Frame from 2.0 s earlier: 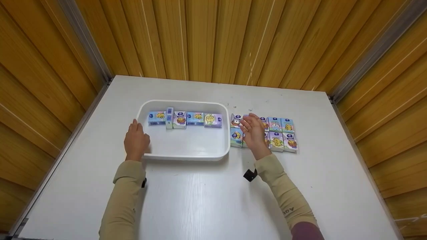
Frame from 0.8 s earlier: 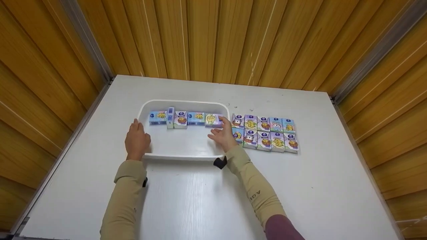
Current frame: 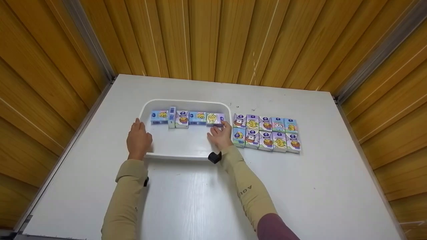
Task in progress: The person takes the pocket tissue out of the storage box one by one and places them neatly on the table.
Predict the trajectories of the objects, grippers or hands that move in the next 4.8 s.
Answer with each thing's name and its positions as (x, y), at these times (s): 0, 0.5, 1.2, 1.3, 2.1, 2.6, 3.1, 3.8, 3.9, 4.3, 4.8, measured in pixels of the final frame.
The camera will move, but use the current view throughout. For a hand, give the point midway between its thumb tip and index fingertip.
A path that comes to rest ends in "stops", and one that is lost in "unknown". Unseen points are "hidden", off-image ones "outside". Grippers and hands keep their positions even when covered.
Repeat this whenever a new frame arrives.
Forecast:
right hand: (224, 127) (224, 125) (223, 122) (224, 121) (225, 122) (222, 119) (222, 120) (219, 121) (219, 122) (220, 121) (230, 116)

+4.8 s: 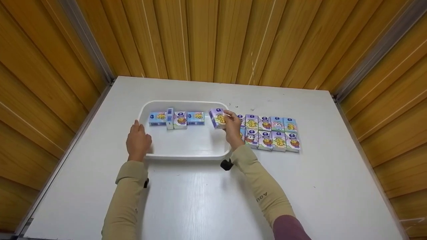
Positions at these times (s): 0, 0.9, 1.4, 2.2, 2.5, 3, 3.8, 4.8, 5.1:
purple tissue pack with yellow cartoon: (218, 118) (278, 115) (301, 123) (304, 129) stops
right hand: (228, 115) (288, 118) (312, 127) (314, 135) (313, 132) (314, 129) (312, 117) (258, 111) (245, 115)

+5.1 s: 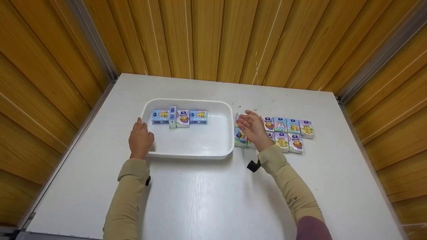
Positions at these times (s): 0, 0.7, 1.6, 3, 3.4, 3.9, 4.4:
right hand: (248, 115) (225, 121) (215, 121) (219, 124) (220, 124) (226, 117) (232, 122)

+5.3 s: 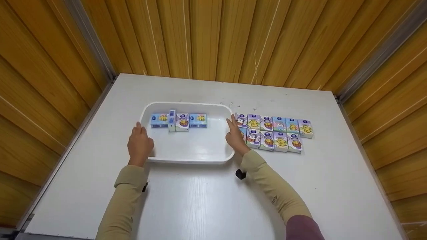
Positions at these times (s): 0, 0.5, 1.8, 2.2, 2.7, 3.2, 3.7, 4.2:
blue tissue pack: (159, 120) (159, 120) (161, 119) (173, 120) (181, 123) (181, 123) (181, 124) (181, 128)
pale blue and green tissue pack: (172, 121) (172, 121) (173, 120) (184, 121) (193, 124) stops
purple and white tissue pack with orange cartoon: (182, 122) (182, 122) (183, 122) (194, 123) (203, 126) stops
blue tissue pack: (198, 120) (198, 120) (199, 120) (210, 121) (219, 124) stops
left hand: (149, 134) (154, 128) (166, 129) (175, 131) (184, 135) (182, 128) (185, 132) (184, 142)

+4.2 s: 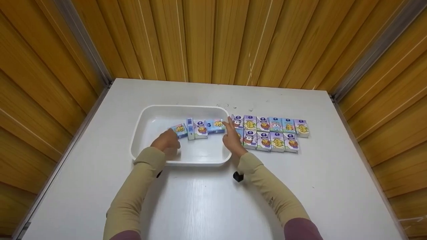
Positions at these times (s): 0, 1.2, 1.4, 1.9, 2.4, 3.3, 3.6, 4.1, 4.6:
blue tissue pack: (178, 131) (181, 140) (183, 141) (190, 144) (195, 145) (210, 146) stops
left hand: (181, 145) (183, 145) (186, 150) (193, 153) (193, 147) (185, 137) (166, 137) (150, 134) (146, 135)

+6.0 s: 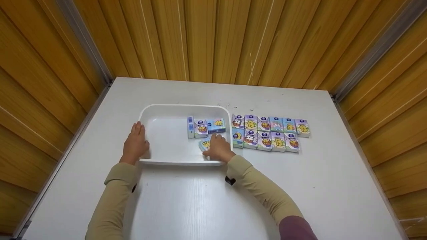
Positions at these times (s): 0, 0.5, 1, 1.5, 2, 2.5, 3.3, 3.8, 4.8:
blue tissue pack: (209, 145) (209, 143) (212, 139) (231, 129) (262, 124) (284, 129) (305, 137) (307, 141) (304, 142)
right hand: (212, 146) (212, 143) (216, 140) (234, 129) (265, 125) (291, 130) (311, 139) (314, 141) (311, 143)

